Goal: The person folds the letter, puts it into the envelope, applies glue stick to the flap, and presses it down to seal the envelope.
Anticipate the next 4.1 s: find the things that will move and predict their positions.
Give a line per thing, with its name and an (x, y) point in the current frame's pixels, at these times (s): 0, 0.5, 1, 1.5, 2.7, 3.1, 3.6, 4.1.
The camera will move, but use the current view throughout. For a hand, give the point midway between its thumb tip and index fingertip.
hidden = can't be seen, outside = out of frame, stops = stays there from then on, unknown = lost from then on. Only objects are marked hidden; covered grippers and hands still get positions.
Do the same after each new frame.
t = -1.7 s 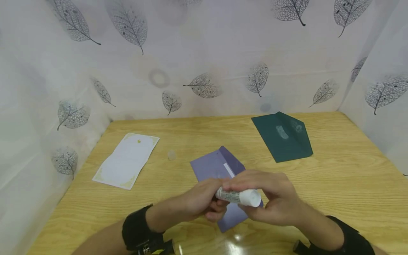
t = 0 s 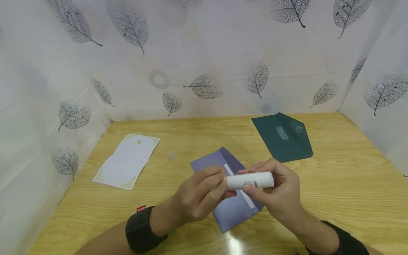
white glue stick: (249, 181) (245, 182) (248, 177) (260, 159) (223, 175) (226, 183) (223, 176) (225, 180)
purple envelope: (228, 196) (228, 196) (228, 196) (228, 196) hidden (225, 189) stops
left hand: (232, 190) (224, 188) (231, 186) (218, 169) unknown
right hand: (249, 182) (245, 183) (248, 177) (259, 158) (225, 176) (228, 185) (225, 178) (229, 182)

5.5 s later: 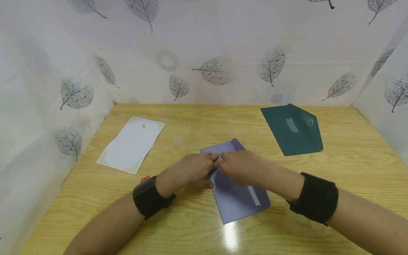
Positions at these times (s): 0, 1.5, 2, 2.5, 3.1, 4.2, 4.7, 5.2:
white glue stick: hidden (230, 169) (232, 173) (234, 168) (232, 167) (236, 152) (253, 142) (252, 135)
purple envelope: (233, 183) (234, 181) (233, 182) (233, 181) (233, 181) (233, 180) (238, 183) (243, 186)
right hand: (227, 170) (230, 170) (232, 175) (234, 170) (232, 168) (234, 156) (249, 145) (253, 134)

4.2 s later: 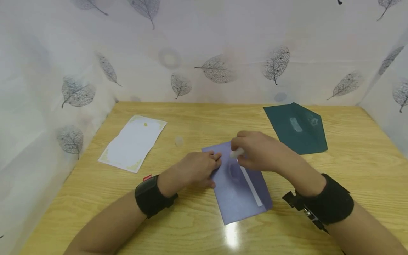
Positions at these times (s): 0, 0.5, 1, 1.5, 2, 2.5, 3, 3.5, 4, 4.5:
white glue stick: (238, 152) (255, 143) (255, 135) (245, 150) (250, 148) (253, 146) (251, 147) (256, 149) (250, 149) (250, 154)
purple envelope: (235, 182) (241, 185) (246, 189) stops
left hand: (218, 175) (218, 175) (223, 169) (243, 174) (247, 172) (242, 168) (242, 171) (242, 172) (244, 168) (237, 169)
right hand: (236, 156) (251, 146) (255, 134) (248, 147) (257, 142) (261, 142) (262, 143) (266, 143) (262, 145) (264, 148)

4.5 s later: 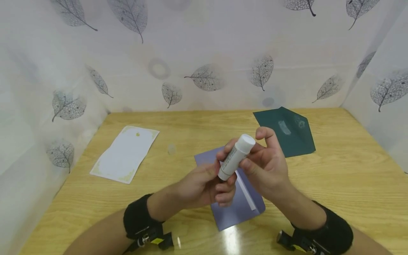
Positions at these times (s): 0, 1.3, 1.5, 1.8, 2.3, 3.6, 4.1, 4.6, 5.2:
white glue stick: (236, 157) (241, 147) (242, 146) (241, 146) (240, 146) (236, 150) (235, 156) (232, 160) (230, 165)
clear glue stick cap: (171, 149) hidden hidden hidden hidden (203, 142) (206, 148) (206, 151) (209, 160)
left hand: (225, 171) (205, 151) (190, 144) (181, 148) (176, 154) (203, 144) (207, 151) (209, 153) (218, 166)
right hand: (248, 150) (242, 140) (242, 139) (241, 139) (239, 140) (236, 147) (232, 154) (229, 158) (230, 164)

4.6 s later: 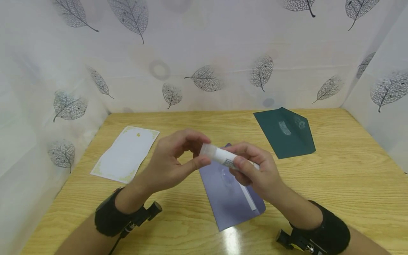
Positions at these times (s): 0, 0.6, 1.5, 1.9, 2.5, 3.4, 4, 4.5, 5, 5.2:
white glue stick: (232, 159) (230, 164) (209, 150) (192, 139) (182, 138) (173, 139) (172, 142) (169, 139) stops
clear glue stick cap: (207, 151) (209, 160) (190, 145) (186, 132) (179, 130) (171, 132) (169, 132) stops
left hand: (209, 153) (218, 165) (202, 148) (191, 136) (182, 133) (172, 135) (172, 130) (204, 175) (211, 192) (211, 192)
right hand: (229, 158) (230, 164) (240, 144) (241, 141) (235, 152) (245, 164) (246, 164) (246, 165) (246, 167) (243, 169)

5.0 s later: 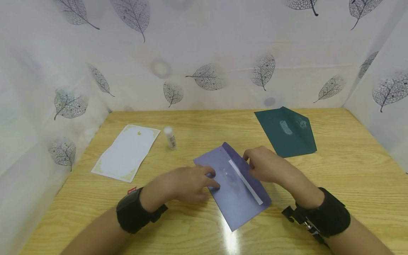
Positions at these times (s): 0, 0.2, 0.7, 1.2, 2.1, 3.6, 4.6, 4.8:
right hand: (247, 166) (244, 169) (239, 172) (240, 176) (238, 177) (243, 184) (244, 197) (245, 198)

